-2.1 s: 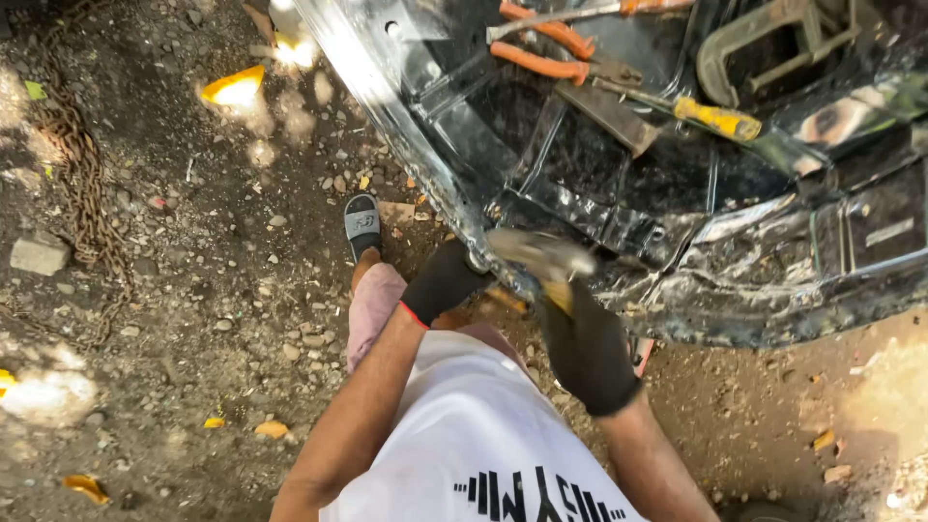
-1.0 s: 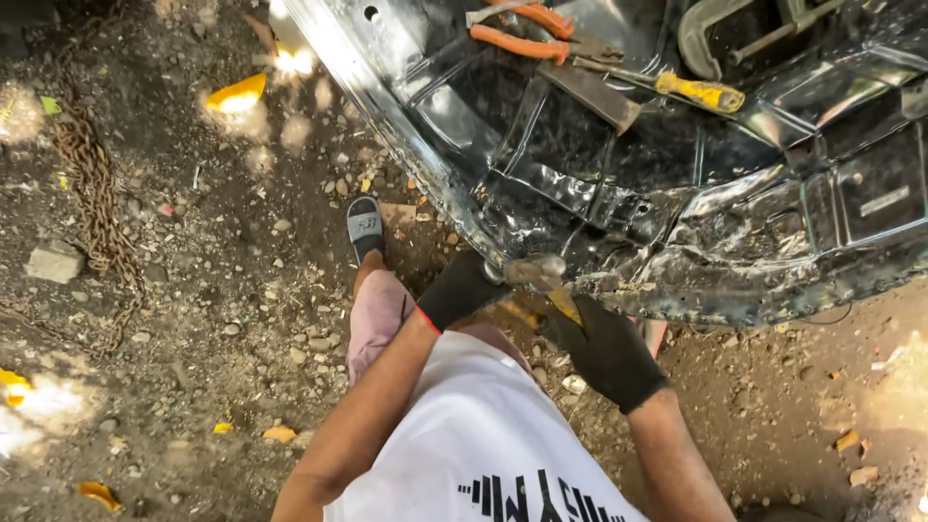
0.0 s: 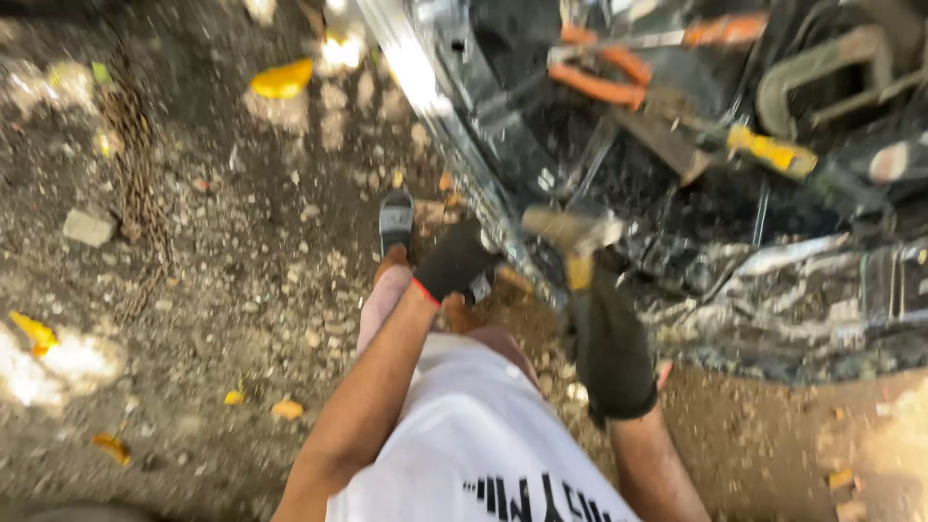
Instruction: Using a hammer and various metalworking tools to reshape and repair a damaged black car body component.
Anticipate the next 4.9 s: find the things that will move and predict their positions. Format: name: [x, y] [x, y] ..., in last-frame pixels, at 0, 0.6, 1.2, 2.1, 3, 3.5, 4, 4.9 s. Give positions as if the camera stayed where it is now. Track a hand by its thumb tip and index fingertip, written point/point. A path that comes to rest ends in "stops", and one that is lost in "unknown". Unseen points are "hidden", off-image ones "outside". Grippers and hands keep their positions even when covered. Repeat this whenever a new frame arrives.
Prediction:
yellow-handled ball-peen hammer: [580, 270] [520, 238] [505, 192] [456, 304] [457, 385] [534, 346] [579, 349] [558, 298]
wooden hammer with black-wrapped grip: [513, 280] [493, 260] [476, 234] [404, 260] [376, 262] [430, 324] [554, 406] [538, 395]
left hand: [506, 259]/[506, 238] [483, 230]/[477, 222] [467, 202]/[465, 174] [404, 231]/[417, 216] [413, 206]/[432, 187] [443, 307]/[453, 303] [514, 337]/[506, 333] [499, 335]/[495, 331]
right hand: [579, 294]/[570, 264] [530, 268]/[521, 256] [505, 195]/[490, 189] [441, 321]/[450, 321] [444, 386]/[433, 364] [527, 353]/[520, 341] [581, 356]/[571, 347] [552, 318]/[552, 306]

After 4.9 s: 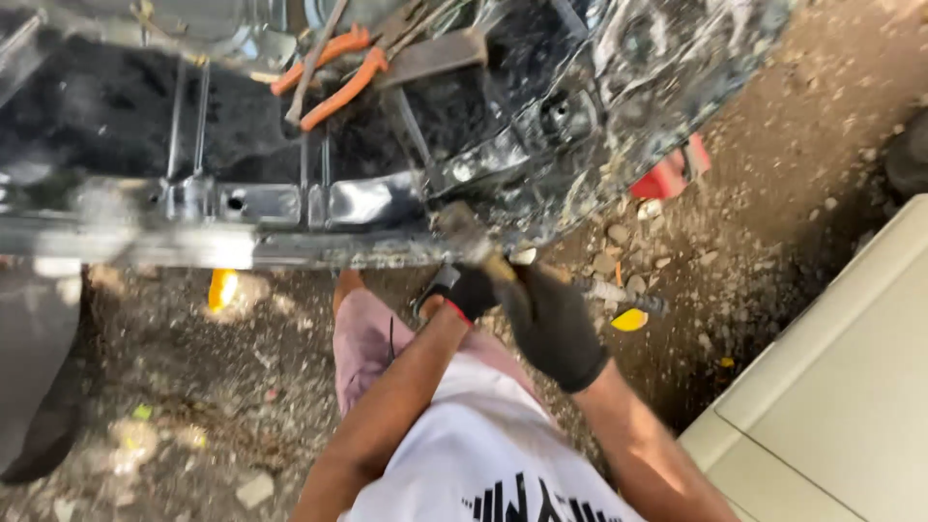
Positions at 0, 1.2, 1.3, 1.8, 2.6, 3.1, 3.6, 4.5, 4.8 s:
yellow-handled ball-peen hammer: [496, 265] [528, 277] [541, 248] [579, 260] [600, 241] [638, 272] [637, 246] [616, 280] [617, 301]
wooden hammer with black-wrapped grip: [592, 287] [599, 307] [600, 304] [637, 308] [653, 303] [577, 278] [587, 272] [579, 282] [575, 295]
left hand: [521, 282]/[517, 281] [523, 299]/[517, 291] [515, 280]/[511, 273] [548, 270]/[541, 250] [566, 253]/[552, 240] [555, 276]/[549, 258] [568, 257]/[553, 235] [562, 275]/[551, 251] [555, 283]/[545, 257]
right hand: [506, 286]/[500, 271] [542, 291]/[536, 291] [548, 273]/[545, 278] [592, 267]/[578, 280] [612, 242]/[600, 254] [649, 280]/[619, 281] [644, 243]/[614, 266] [620, 287]/[599, 307] [623, 313]/[599, 321]

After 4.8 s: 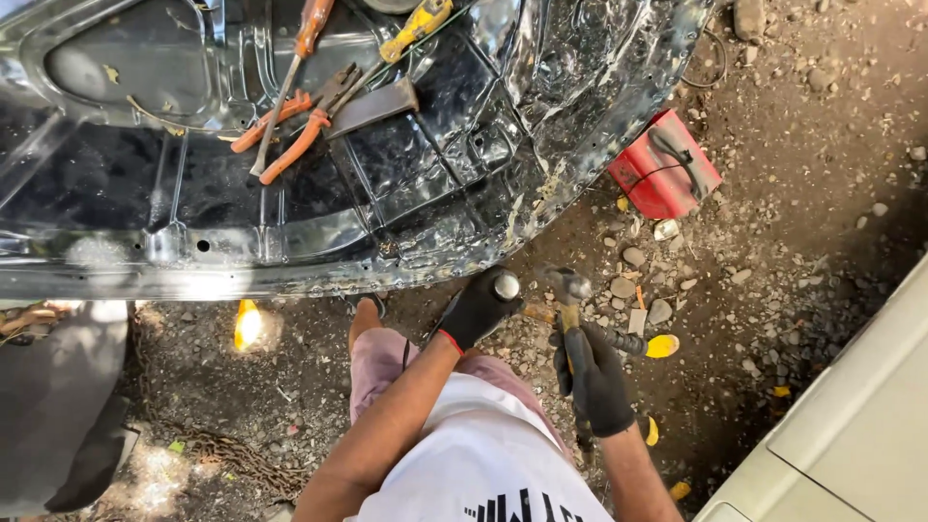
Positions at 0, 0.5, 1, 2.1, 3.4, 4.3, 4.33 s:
yellow-handled ball-peen hammer: [570, 319] [568, 262] [443, 36] outside outside [433, 32] [427, 14]
wooden hammer with black-wrapped grip: [547, 316] [544, 308] [593, 308] [586, 295] [581, 293] [618, 226] [624, 220]
left hand: [524, 305]/[515, 280] [510, 295]/[500, 277] [540, 293]/[539, 294] [538, 289]/[543, 281] [535, 283]/[527, 265] [573, 245]/[566, 235] [573, 242]/[567, 232]
right hand: [574, 331]/[555, 340] [570, 292]/[572, 267] [471, 35]/[460, 17] outside outside [472, 42]/[430, 29] [467, 30]/[424, 11]

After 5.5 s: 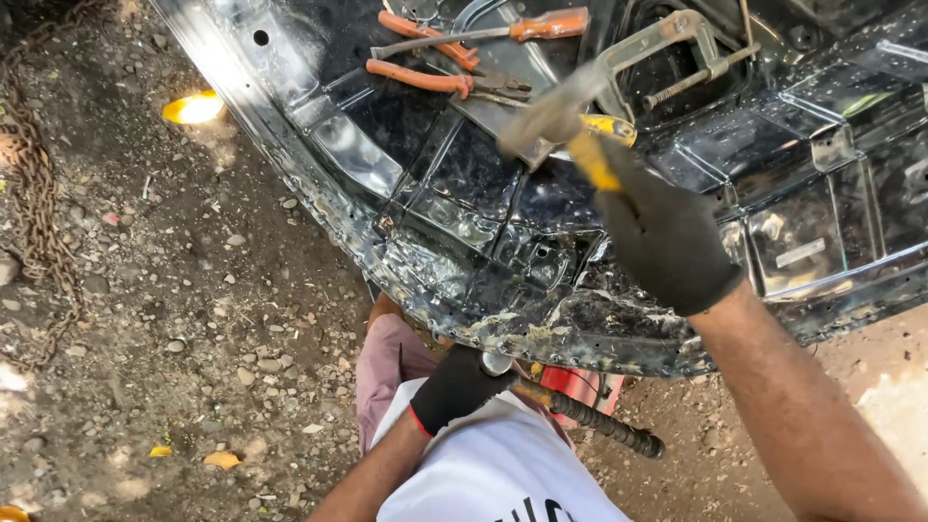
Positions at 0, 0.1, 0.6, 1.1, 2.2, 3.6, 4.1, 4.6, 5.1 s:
yellow-handled ball-peen hammer: [593, 161] [574, 197] [595, 246] [678, 308] [704, 204] [763, 312] [756, 246] [816, 279] [776, 250]
wooden hammer with black-wrapped grip: [560, 403] [558, 405] [558, 397] [571, 405] [602, 422] [609, 419] [615, 424] [621, 423] [635, 423]
left hand: [514, 381]/[511, 365] [515, 383]/[514, 370] [514, 374]/[514, 345] [526, 380]/[521, 355] [555, 391]/[552, 372] [562, 390]/[556, 371] [569, 393]/[562, 369] [573, 391]/[565, 372] [589, 391]/[586, 354]
right hand: [612, 183]/[616, 126] [596, 228]/[581, 187] [609, 274]/[607, 233] [686, 321]/[691, 292] [732, 220]/[707, 208] [760, 308]/[772, 301] [749, 266]/[758, 272] [852, 273]/[826, 249] [774, 265]/[783, 261]

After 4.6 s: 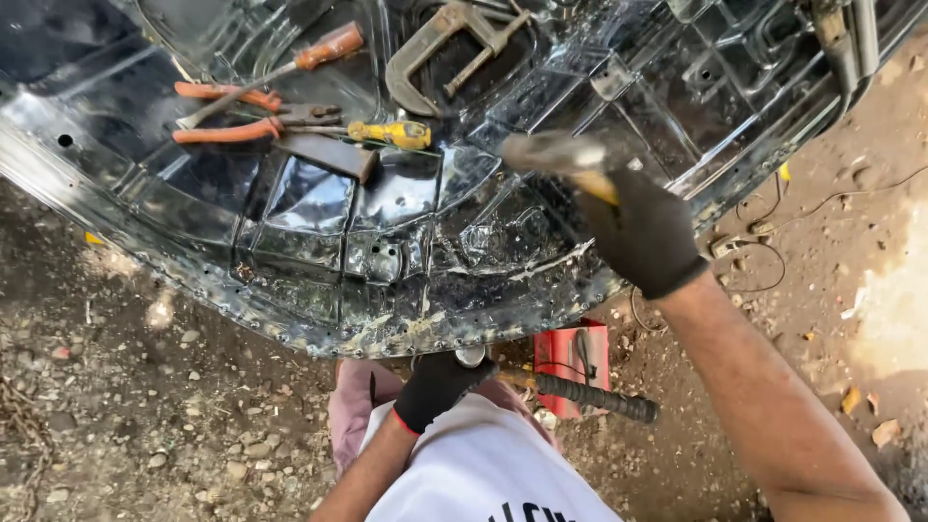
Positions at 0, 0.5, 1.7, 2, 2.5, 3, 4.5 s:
yellow-handled ball-peen hammer: [594, 184] [582, 172] [616, 304] [558, 266] [527, 241] [538, 290] [641, 305]
wooden hammer with black-wrapped grip: [547, 384] [551, 379] [579, 338] [582, 309] [561, 310] [556, 310] [600, 349]
left hand: [491, 369]/[484, 353] [500, 363]/[489, 329] [527, 342]/[513, 334] [535, 325]/[516, 322] [535, 317]/[514, 305] [535, 312]/[512, 294] [560, 357]/[536, 343]
right hand: [605, 167]/[600, 155] [581, 186]/[595, 180] [624, 316]/[620, 291] [573, 269]/[548, 250] [549, 266]/[548, 274] [558, 292]/[561, 284] [661, 325]/[643, 299]

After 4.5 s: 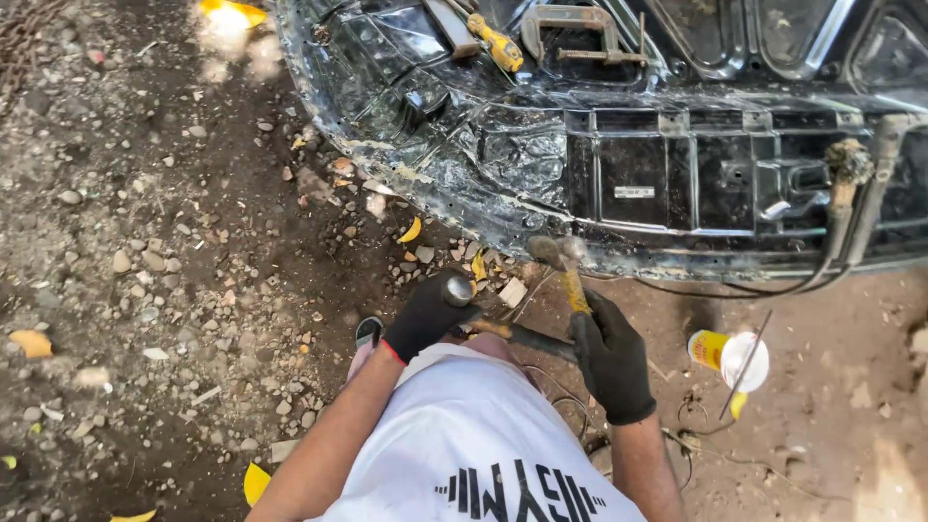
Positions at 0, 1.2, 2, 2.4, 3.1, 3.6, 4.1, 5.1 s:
yellow-handled ball-peen hammer: [576, 294] [629, 288] [678, 227] [655, 218] [655, 227] [538, 402] [387, 470] [566, 408]
wooden hammer with black-wrapped grip: [513, 334] [557, 332] [559, 70] [593, 21] [614, 14] stops
flat steel chisel block: [451, 25] [451, 25] [451, 25] hidden hidden hidden [479, 16] [671, 219]
left hand: [478, 313]/[469, 289] [541, 311]/[540, 295] [471, 45]/[479, 50] outside [465, 48]/[503, 47] [482, 32]/[504, 34] [493, 5]/outside [682, 233]/[726, 192]
right hand: [580, 318]/[580, 294] [630, 310]/[637, 281] [674, 237]/[691, 226] [631, 226]/[667, 231] [645, 239]/[670, 229] [530, 393]/[520, 394] [389, 461]/[381, 467] [563, 405]/[550, 404]

